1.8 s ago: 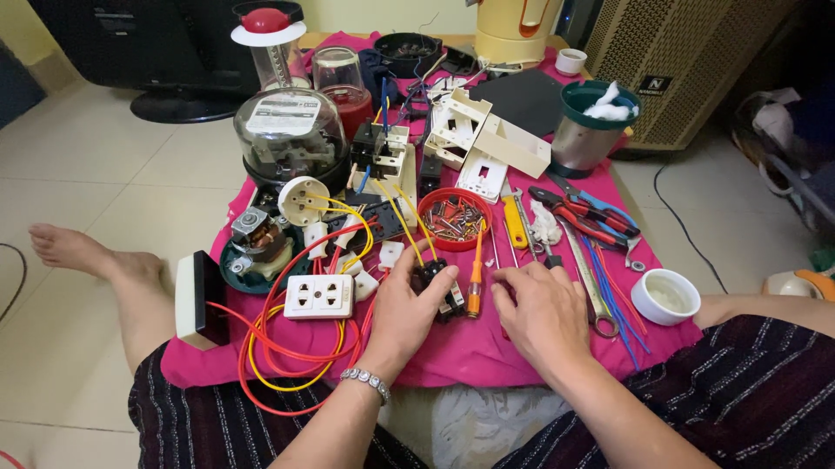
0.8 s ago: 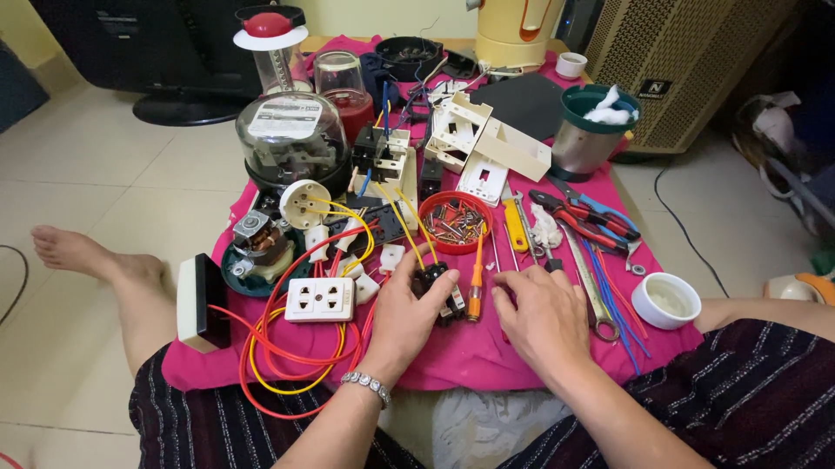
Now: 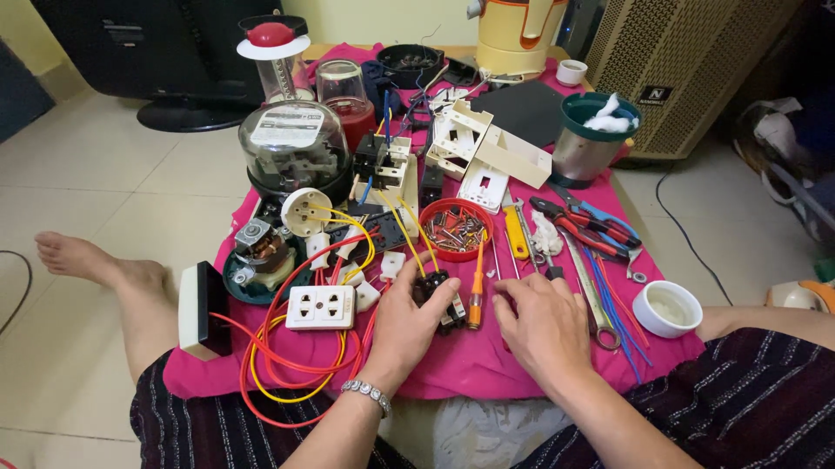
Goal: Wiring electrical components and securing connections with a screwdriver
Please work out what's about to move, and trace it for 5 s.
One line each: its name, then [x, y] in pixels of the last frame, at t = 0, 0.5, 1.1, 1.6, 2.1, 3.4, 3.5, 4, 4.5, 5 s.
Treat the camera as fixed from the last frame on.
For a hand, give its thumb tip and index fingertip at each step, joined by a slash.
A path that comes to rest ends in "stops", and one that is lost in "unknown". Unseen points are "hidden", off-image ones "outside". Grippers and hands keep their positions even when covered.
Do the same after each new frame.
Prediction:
black circuit breaker with yellow wires: [441, 301] [440, 301] [440, 302] [438, 296] [456, 284] [437, 249] [439, 251] [443, 246] [443, 253] [448, 253]
red-handled screwdriver: [498, 279] [498, 279] [498, 279] [498, 279] [498, 279] [506, 293] [511, 293] [555, 303] [552, 340] [545, 346]
left hand: [460, 287]/[437, 254] [460, 288]/[440, 256] [460, 288]/[439, 256] [454, 284]/[433, 249] [481, 274]/[452, 239] [412, 264]/[414, 262] [416, 262]/[417, 262] [421, 263]/[429, 242] [416, 258]/[434, 254] [419, 259]/[436, 248]
right hand: [500, 300]/[495, 292] [500, 301]/[494, 292] [500, 301]/[496, 293] [490, 288]/[493, 270] [455, 325]/[466, 280] [501, 318]/[511, 287] [510, 311]/[515, 290] [553, 325]/[551, 302] [572, 368]/[558, 350] [560, 367]/[546, 350]

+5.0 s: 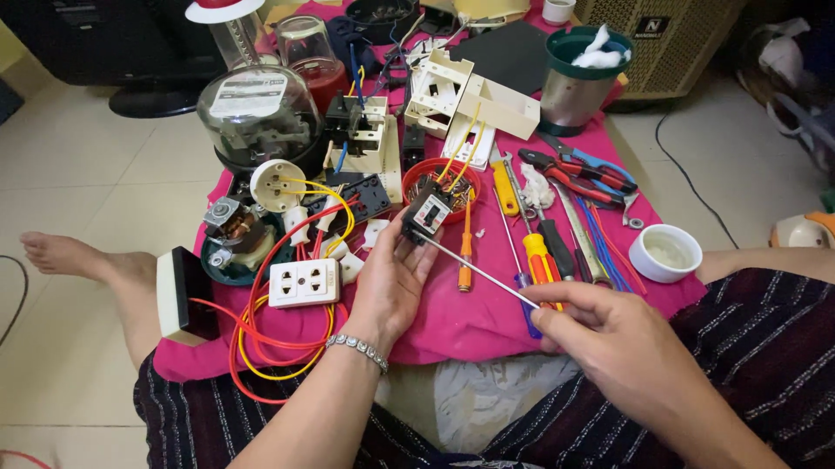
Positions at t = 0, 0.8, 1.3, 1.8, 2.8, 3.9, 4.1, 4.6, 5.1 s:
red-handled screwdriver: [522, 298] [503, 308] [495, 302] [508, 305] [502, 309] [512, 296] [512, 297] [512, 297] [515, 290]
right hand: [541, 318]/[528, 303] [525, 322]/[502, 315] [525, 315]/[504, 326] [516, 329]/[509, 308] [522, 330]/[516, 316] [531, 326]/[519, 294] [534, 316]/[520, 296] [544, 314]/[526, 297] [545, 313]/[528, 290]

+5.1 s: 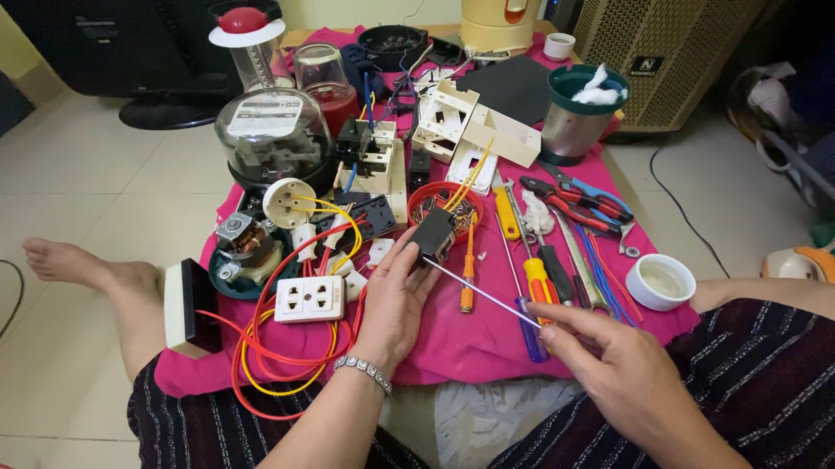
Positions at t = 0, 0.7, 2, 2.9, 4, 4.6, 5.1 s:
red-handled screwdriver: [519, 315] [518, 308] [516, 315] [514, 266] [466, 274] stops
bunch of blue and red wire pieces: [608, 280] [608, 280] [608, 280] [608, 280] [568, 239] [562, 244] [568, 275]
right hand: [547, 339]/[530, 316] [545, 345]/[537, 312] [542, 350]/[536, 321] [526, 275]/[530, 268] [583, 271]/[600, 272] [571, 257]/[600, 254] [577, 244]/[586, 260]

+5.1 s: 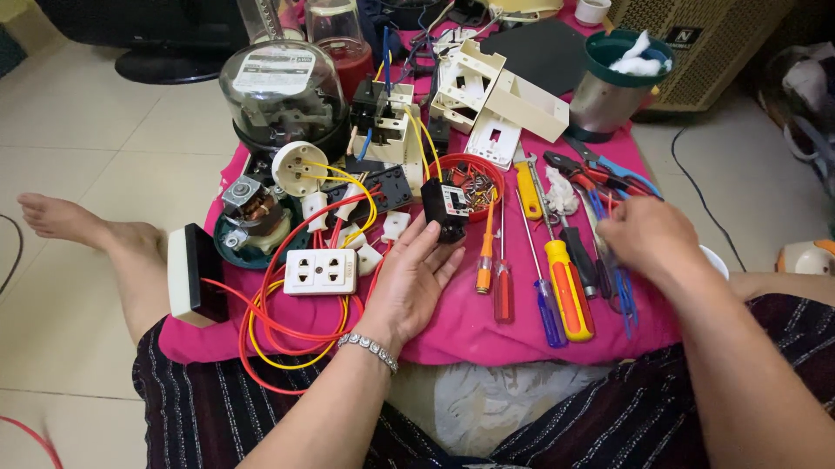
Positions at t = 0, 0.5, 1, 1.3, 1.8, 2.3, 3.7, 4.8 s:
short blue wire: hidden hidden hidden hidden [514, 288] [456, 286] [456, 276] [428, 283]
bunch of blue and red wire pieces: [617, 264] [589, 248] [608, 251] stops
left hand: [433, 229]/[441, 211] [433, 228]/[439, 210] [433, 229]/[440, 209] [434, 228]/[442, 209] [434, 220]/[419, 195] [429, 220]/[419, 194] [445, 221]/[438, 199] [439, 226]/[434, 210]
right hand: [607, 227]/[614, 244] [596, 213]/[587, 215] [592, 247]/[601, 255] [613, 233]/[620, 241] [501, 262]/[498, 256] [450, 267]/[445, 268] [453, 252]/[472, 249] [540, 260]/[543, 255]

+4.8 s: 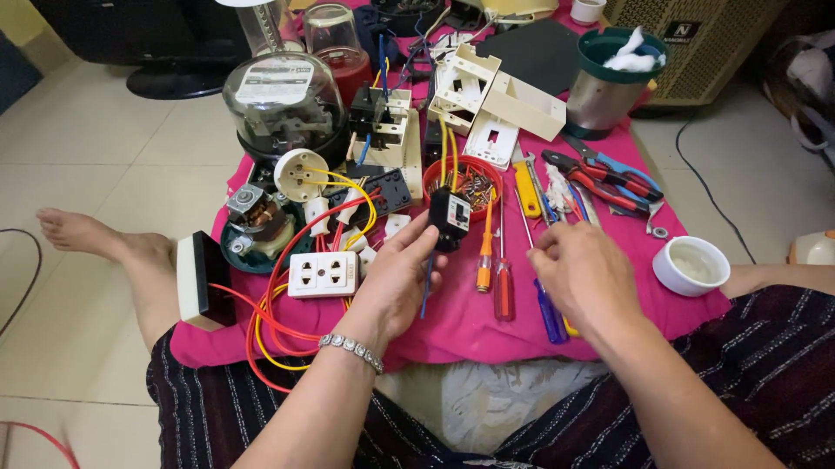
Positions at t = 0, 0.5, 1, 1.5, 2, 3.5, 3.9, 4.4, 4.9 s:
black circuit breaker with yellow wires: [450, 218] [463, 233] [451, 218] [445, 216] [444, 215] [491, 249] [496, 235] [489, 232] [488, 226]
red-handled screwdriver: [502, 261] [502, 261] [502, 237] [506, 236] [538, 211] [530, 262] [536, 257] [526, 253] [524, 246]
short blue wire: [427, 284] [418, 296] [420, 286] [417, 285] [415, 284] [425, 294] [423, 290] [412, 287] [434, 240]
orange tester screwdriver: [487, 242] [487, 242] [482, 244] [481, 237] [500, 216] hidden [489, 254] stops
left hand: [435, 228]/[431, 212] [450, 241]/[445, 224] [435, 225]/[434, 218] [427, 222]/[427, 217] [428, 221]/[428, 216] [463, 246]/[470, 237] [439, 230]/[455, 223] [431, 241]/[436, 221] [441, 249]/[443, 227]
right hand: [537, 258]/[540, 254] [498, 282]/[506, 250] [488, 282]/[499, 251] [470, 267]/[495, 263] [511, 241]/[526, 249] [490, 206]/[499, 238] [511, 182]/[514, 228] [502, 177]/[507, 226] [507, 180]/[509, 224]

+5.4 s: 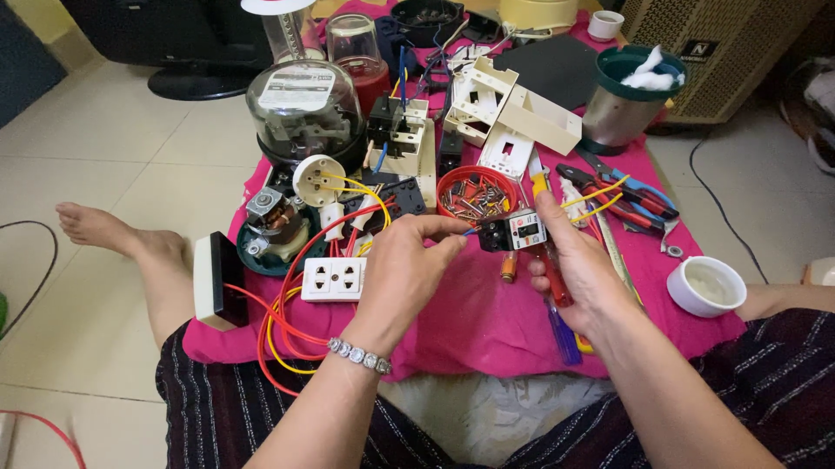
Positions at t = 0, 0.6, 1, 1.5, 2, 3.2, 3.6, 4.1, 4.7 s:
black circuit breaker with yellow wires: [513, 232] [504, 226] [488, 221] [484, 226] [484, 229] [478, 233] stops
red-handled screwdriver: [547, 258] [540, 256] [531, 252] [531, 255] [531, 257] [556, 311] [550, 319] [548, 318] [547, 329]
short blue wire: [454, 236] [424, 224] [412, 221] [408, 225] [408, 231] [416, 236] stops
left hand: [461, 247]/[470, 231] [461, 220]/[407, 202] [438, 205]/[439, 213] [442, 206]/[453, 206] [443, 212]/[455, 213] [444, 225]/[455, 215] stops
right hand: [538, 185]/[529, 229] [533, 184]/[522, 229] [523, 187]/[514, 232] [520, 194]/[514, 237] [515, 199]/[513, 243] [571, 337]/[556, 315] [561, 341]/[546, 320] [559, 339]/[542, 320] [553, 341]/[536, 318]

